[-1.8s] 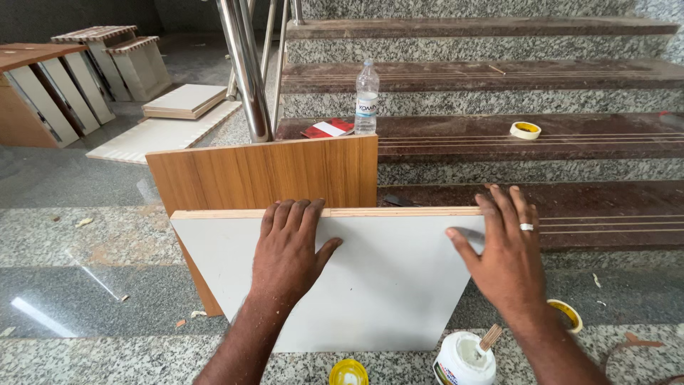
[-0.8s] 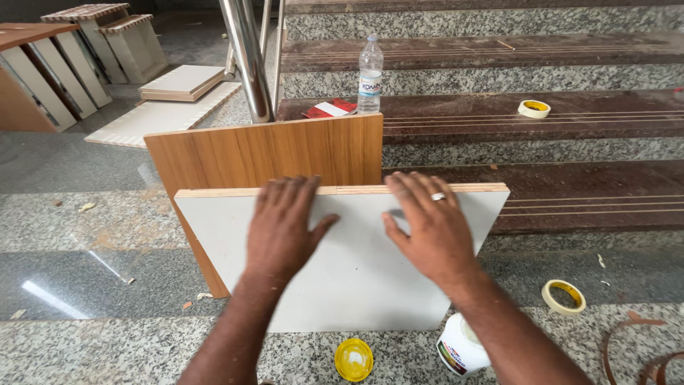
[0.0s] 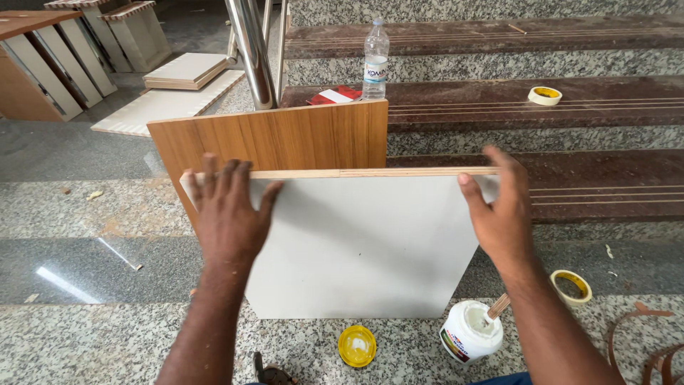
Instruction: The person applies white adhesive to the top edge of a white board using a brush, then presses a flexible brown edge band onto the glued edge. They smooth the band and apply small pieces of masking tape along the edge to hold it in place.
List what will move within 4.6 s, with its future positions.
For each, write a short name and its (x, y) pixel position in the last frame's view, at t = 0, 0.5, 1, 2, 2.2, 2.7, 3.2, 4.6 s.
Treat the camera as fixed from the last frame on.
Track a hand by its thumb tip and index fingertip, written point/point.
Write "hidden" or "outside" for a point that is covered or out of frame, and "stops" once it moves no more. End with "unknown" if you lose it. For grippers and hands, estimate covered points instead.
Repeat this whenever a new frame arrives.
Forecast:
white laminated board: (347, 243) (343, 237) (340, 228) stops
flat wooden glue applicator stick: (497, 309) (497, 309) (507, 297) (445, 320) (442, 323) (461, 328) (453, 324) (446, 347)
left hand: (280, 185)/(243, 161) (393, 199)/(371, 156) (510, 323)/(517, 303) (429, 333)/(420, 317) (419, 333)/(412, 321) (438, 334)/(428, 335) (425, 341)/(416, 340) (435, 367)/(431, 354)
right hand: (461, 177)/(488, 148) (449, 182)/(473, 154) (440, 183)/(469, 150) (443, 187)/(471, 154) stops

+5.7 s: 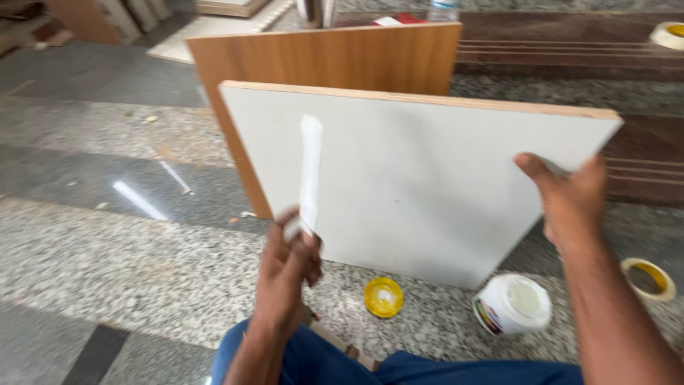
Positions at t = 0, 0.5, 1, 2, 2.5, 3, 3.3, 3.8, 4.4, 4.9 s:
white laminated board: (401, 182) (405, 187) (403, 188) (391, 179) (388, 171) (393, 177) (404, 192) stops
flat wooden glue applicator stick: (310, 182) (219, 116) (243, 141) (457, 288) (487, 314) (402, 243) (221, 118) (170, 111) (276, 157) (247, 114)
left hand: (311, 241)/(303, 216) (229, 159)/(217, 151) (247, 186)/(233, 176) (430, 311)/(426, 292) (465, 326)/(462, 325) (372, 278)/(370, 263) (196, 164)/(187, 147) (147, 147)/(147, 137) (257, 216)/(252, 199) (229, 146)/(225, 139)
right hand: (514, 162)/(542, 135) (523, 174)/(551, 186) (517, 177)/(555, 149) (519, 170)/(536, 144) (523, 166)/(544, 138) (524, 169)/(538, 144) (523, 182)/(548, 164) (525, 186)/(532, 196) (524, 182)/(533, 191) (524, 181)/(543, 179)

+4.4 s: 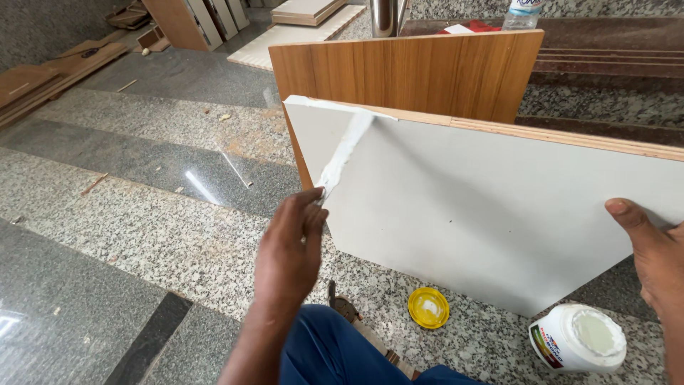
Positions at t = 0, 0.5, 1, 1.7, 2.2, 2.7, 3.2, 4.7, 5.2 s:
flat wooden glue applicator stick: (342, 156) (320, 114) (354, 140) (324, 118) (367, 121) (302, 119) (380, 120) (444, 140) (462, 149)
left hand: (319, 209)/(316, 193) (302, 143)/(298, 136) (327, 188)/(320, 170) (310, 155)/(301, 144) (351, 165)/(344, 150) (293, 152)/(288, 144) (379, 172)/(368, 156) (423, 173)/(416, 158) (429, 214)/(422, 189)
right hand: (605, 203)/(615, 214) (606, 202)/(629, 202) (620, 186)/(646, 206) (609, 185)/(656, 158) (612, 182)/(669, 153) (612, 186)/(664, 153) (615, 190)/(665, 162) (615, 191)/(664, 161) (612, 193)/(658, 166)

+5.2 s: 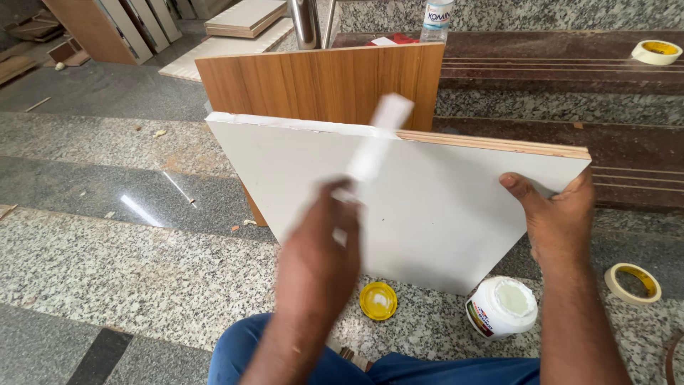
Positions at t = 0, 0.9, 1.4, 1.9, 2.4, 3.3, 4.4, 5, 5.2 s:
flat wooden glue applicator stick: (374, 148) (367, 146) (441, 142) (354, 156) (470, 176) (524, 195) (489, 157) (564, 197) (531, 145)
left hand: (351, 208)/(345, 186) (360, 193)/(348, 174) (408, 167)/(399, 167) (342, 204)/(333, 183) (451, 238)/(445, 213) (501, 257)/(492, 225) (465, 208)/(450, 197) (526, 262)/(519, 228) (497, 217)/(488, 188)
right hand: (502, 177)/(533, 152) (500, 177)/(528, 157) (501, 181)/(531, 157) (498, 178)/(527, 156) (500, 181)/(526, 160) (507, 185)/(520, 165) (498, 185)/(515, 164) (494, 190)/(505, 176) (495, 193)/(507, 175)

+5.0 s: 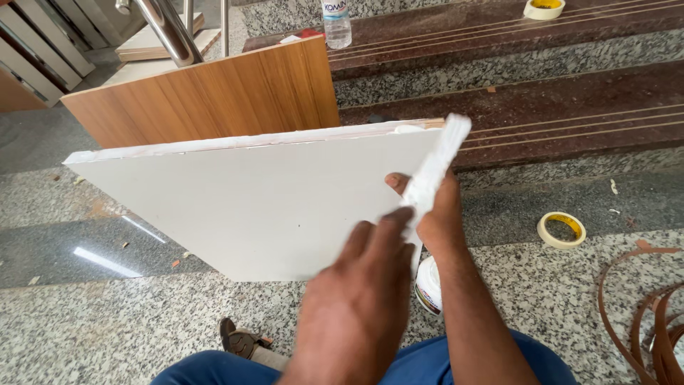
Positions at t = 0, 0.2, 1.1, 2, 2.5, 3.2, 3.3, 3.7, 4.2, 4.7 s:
white laminated board: (283, 205) (281, 206) (283, 209) (269, 218) (262, 222) (259, 221) (260, 221) (258, 220) (260, 216) (260, 214)
flat wooden glue applicator stick: (430, 176) (375, 133) (372, 144) (334, 177) (379, 198) (374, 176) (395, 198) (408, 175) (403, 168) (385, 222)
left hand: (406, 250)/(398, 216) (359, 214)/(348, 185) (364, 206)/(359, 211) (320, 236)/(309, 222) (368, 271)/(360, 245) (366, 247)/(355, 230) (376, 271)/(366, 248) (382, 232)/(377, 219) (347, 236)/(369, 207) (344, 300)/(360, 260)
right hand: (394, 176)/(404, 160) (390, 180)/(404, 158) (392, 181)/(408, 157) (366, 196)/(385, 177) (356, 205)/(378, 192) (356, 208)/(377, 195) (352, 208)/(375, 188) (388, 199)/(377, 194) (362, 217)/(375, 199) (355, 218)/(369, 202)

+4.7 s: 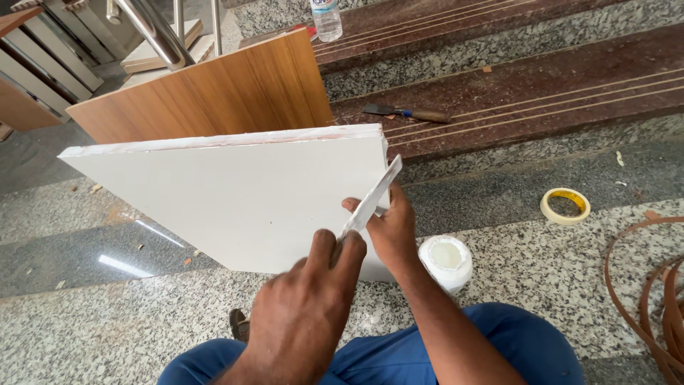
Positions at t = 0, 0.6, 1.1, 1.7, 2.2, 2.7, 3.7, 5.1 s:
white laminated board: (254, 205) (246, 192) (243, 196) (242, 193) (249, 191) (248, 189) (254, 202) (260, 200)
flat wooden glue applicator stick: (369, 203) (377, 149) (389, 130) (386, 158) (384, 157) (402, 185) (415, 179) (396, 170)
left hand: (334, 279)/(346, 241) (347, 226)/(327, 213) (343, 228)/(347, 183) (361, 244)/(353, 219) (344, 228)/(352, 186) (353, 261)/(354, 217) (295, 177)/(283, 92) (286, 175)/(290, 93)
right hand: (346, 203)/(360, 187) (367, 195)/(366, 189) (353, 204)/(366, 182) (346, 204)/(360, 194) (347, 204)/(363, 190) (346, 208)/(366, 195) (399, 213)/(390, 191) (409, 228)/(414, 208)

